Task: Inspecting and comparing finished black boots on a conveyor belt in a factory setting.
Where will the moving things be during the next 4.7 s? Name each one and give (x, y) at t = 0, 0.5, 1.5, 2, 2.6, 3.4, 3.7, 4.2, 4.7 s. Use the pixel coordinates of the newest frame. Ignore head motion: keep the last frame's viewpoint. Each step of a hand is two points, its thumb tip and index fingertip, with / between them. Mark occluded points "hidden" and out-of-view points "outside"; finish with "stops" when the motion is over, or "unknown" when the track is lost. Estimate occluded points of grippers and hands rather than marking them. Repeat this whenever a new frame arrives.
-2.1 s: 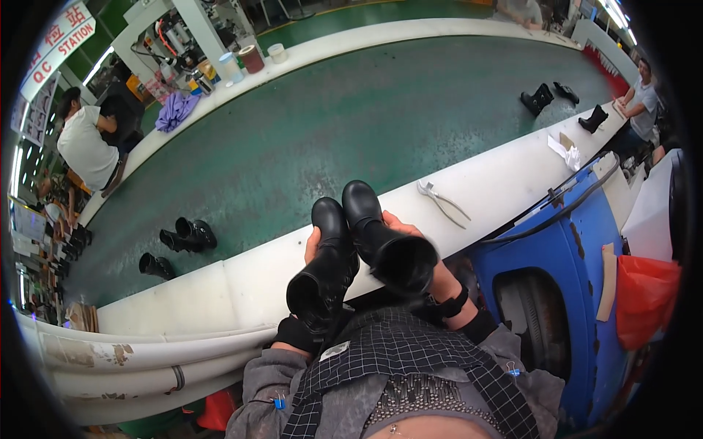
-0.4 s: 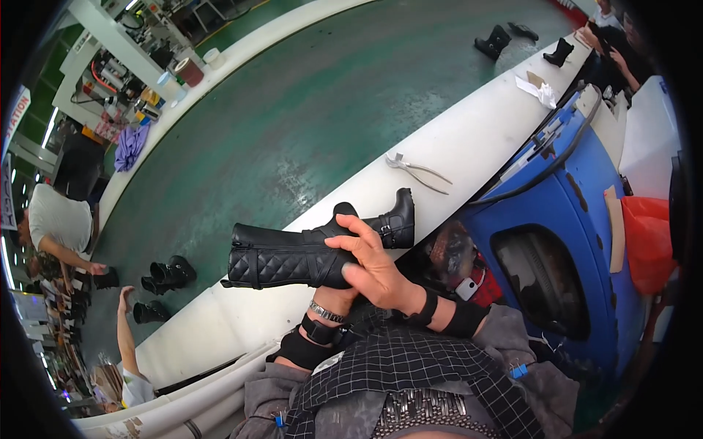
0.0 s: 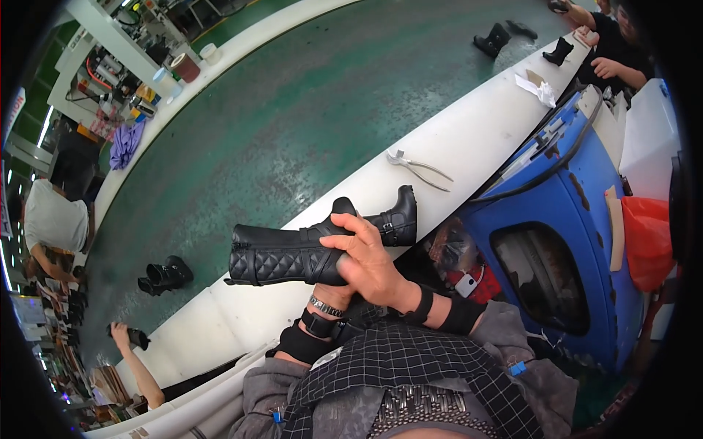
black buckled boot: (292, 254) (283, 262) (292, 200) (302, 204) (304, 206) (297, 204) (298, 204) (319, 169) (357, 132)
black buckled boot: (392, 223) (392, 223) (365, 175) (361, 184) (363, 183) (355, 180) (355, 180) (374, 156) (417, 132)
left hand: (353, 253)/(354, 236) (312, 234)/(337, 229) (279, 238)/(291, 222) (289, 238)/(300, 224) (290, 238)/(303, 225) (291, 239)/(296, 223) (291, 240)/(296, 223) (306, 201)/(315, 189) (337, 158)/(346, 153)
right hand: (346, 263)/(327, 243) (393, 217)/(406, 191) (390, 199)/(371, 194) (385, 207)/(367, 205) (385, 207)/(369, 205) (379, 205)/(363, 200) (378, 206)/(363, 197) (391, 179)/(378, 176) (427, 157)/(412, 155)

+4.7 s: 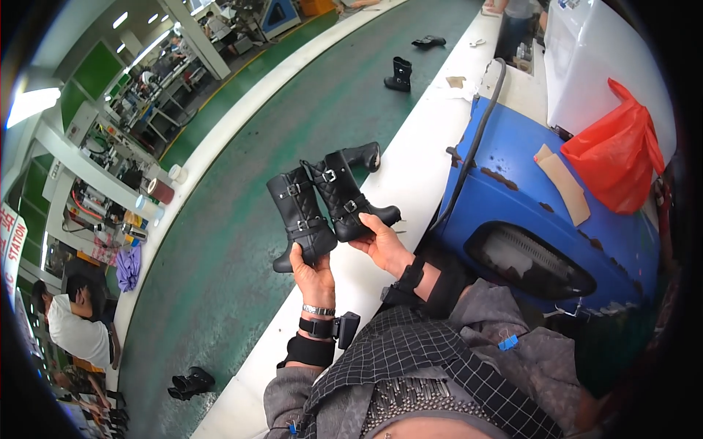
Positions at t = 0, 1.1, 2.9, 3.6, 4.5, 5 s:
black buckled boot: (302, 217) (294, 318) (288, 327) (240, 295) stops
black buckled boot: (344, 200) (347, 261) stops
black buckled boot: (360, 157) (354, 159) (293, 284) (262, 258) stops
left hand: (292, 244)/(301, 236) (283, 334)/(289, 323) (258, 331)/(277, 314) (246, 324)/(253, 311) stops
right hand: (362, 215)/(354, 217) (369, 163)/(373, 146) (276, 284)/(272, 298) (284, 254)/(275, 265) (286, 259)/(278, 270) (282, 259)/(273, 267)

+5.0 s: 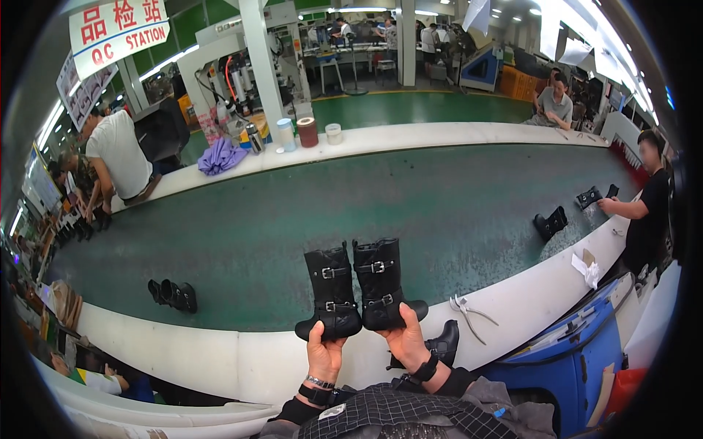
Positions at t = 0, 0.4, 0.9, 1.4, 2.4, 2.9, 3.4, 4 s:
black buckled boot: (332, 293) (331, 294) (331, 294) (330, 293) (313, 301) (335, 320) (358, 319) (290, 283)
black buckled boot: (381, 286) (382, 285) (378, 283) (378, 283) (362, 306) (366, 327) (381, 326) (317, 287)
left hand: (318, 323)/(326, 314) (317, 325)/(322, 315) (320, 323)/(320, 315) (322, 322)/(319, 314) (321, 320)/(340, 303) (332, 316)/(325, 297) (363, 336)/(362, 302) (292, 285)/(296, 272)
right hand: (405, 304)/(385, 300) (404, 304)/(387, 298) (401, 301)/(383, 297) (399, 301)/(382, 297) (386, 307)/(362, 307) (391, 309)/(369, 313) (392, 308)/(371, 310) (391, 301)/(383, 304)

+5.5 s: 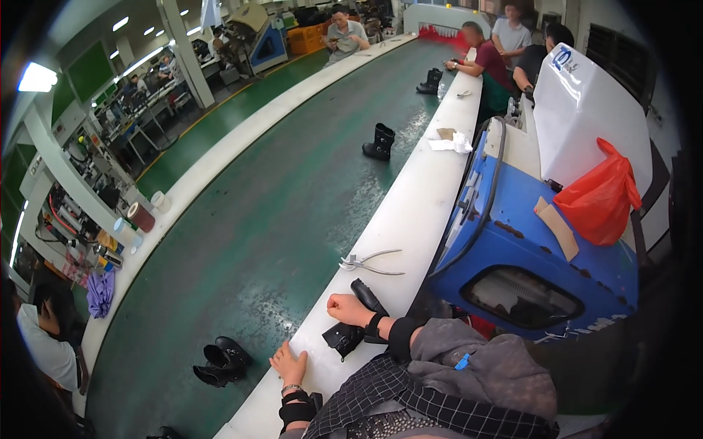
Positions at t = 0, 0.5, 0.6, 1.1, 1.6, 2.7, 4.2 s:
black buckled boot: (379, 143) (379, 143) (379, 143) (379, 143) (379, 143) (379, 143) (367, 151)
right hand: (329, 309)/(330, 308) (329, 310)/(330, 309) (328, 310)/(329, 309) (330, 277)/(333, 273) (332, 260)/(328, 243) (340, 327)/(345, 323) (378, 157)/(384, 137)

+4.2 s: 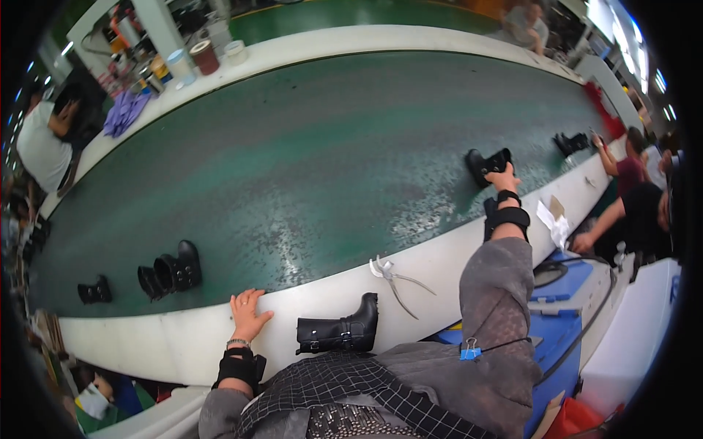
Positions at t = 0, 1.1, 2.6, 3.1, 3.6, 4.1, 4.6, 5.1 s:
black buckled boot: (343, 329) (343, 329) (345, 324) (345, 322) (350, 321) (327, 328) (286, 332) (312, 310)
black buckled boot: (488, 166) (205, 323) (171, 361) (180, 360) (202, 369) (189, 384) (220, 365) (185, 346)
left hand: (272, 315)/(262, 294) (216, 309)/(235, 295) (198, 309)/(227, 319) (197, 307)/(230, 311) (198, 318)/(240, 316) (204, 321)/(248, 333) (216, 311)/(248, 308) (219, 318)/(249, 324)
right hand: (489, 176)/(509, 162) (292, 358)/(290, 339) (360, 316)/(381, 302) (361, 315)/(383, 301) (367, 308)/(365, 295) (297, 304)/(259, 319) (289, 302)/(276, 286) (292, 307)/(265, 302)

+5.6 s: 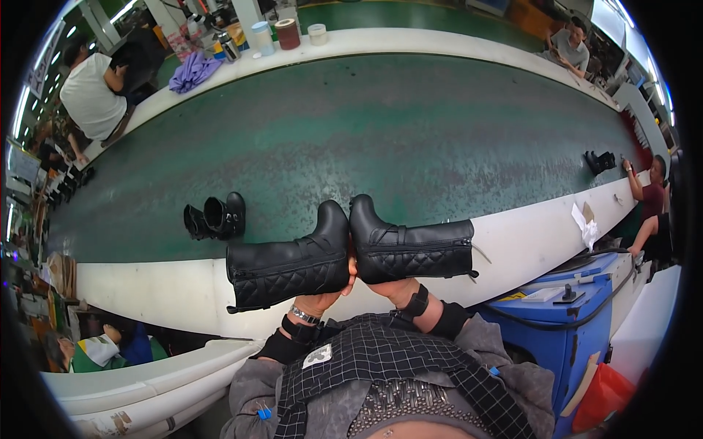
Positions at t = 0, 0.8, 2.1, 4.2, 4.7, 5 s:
black buckled boot: (406, 246) (382, 203) (374, 202) (352, 257) (344, 227) (294, 208)
black buckled boot: (294, 263) (316, 217) (319, 210) (326, 251) (319, 221) (271, 204)
left hand: (318, 252)/(348, 247) (299, 242)/(317, 226) (314, 238)/(322, 231) (326, 242)/(325, 228) (303, 222)/(307, 211) (265, 203)/(268, 193)
right hand: (383, 239)/(352, 241) (407, 215)/(393, 207) (386, 224)/(376, 221) (372, 238)/(348, 248) (364, 213)/(343, 222) (372, 224)/(371, 221)

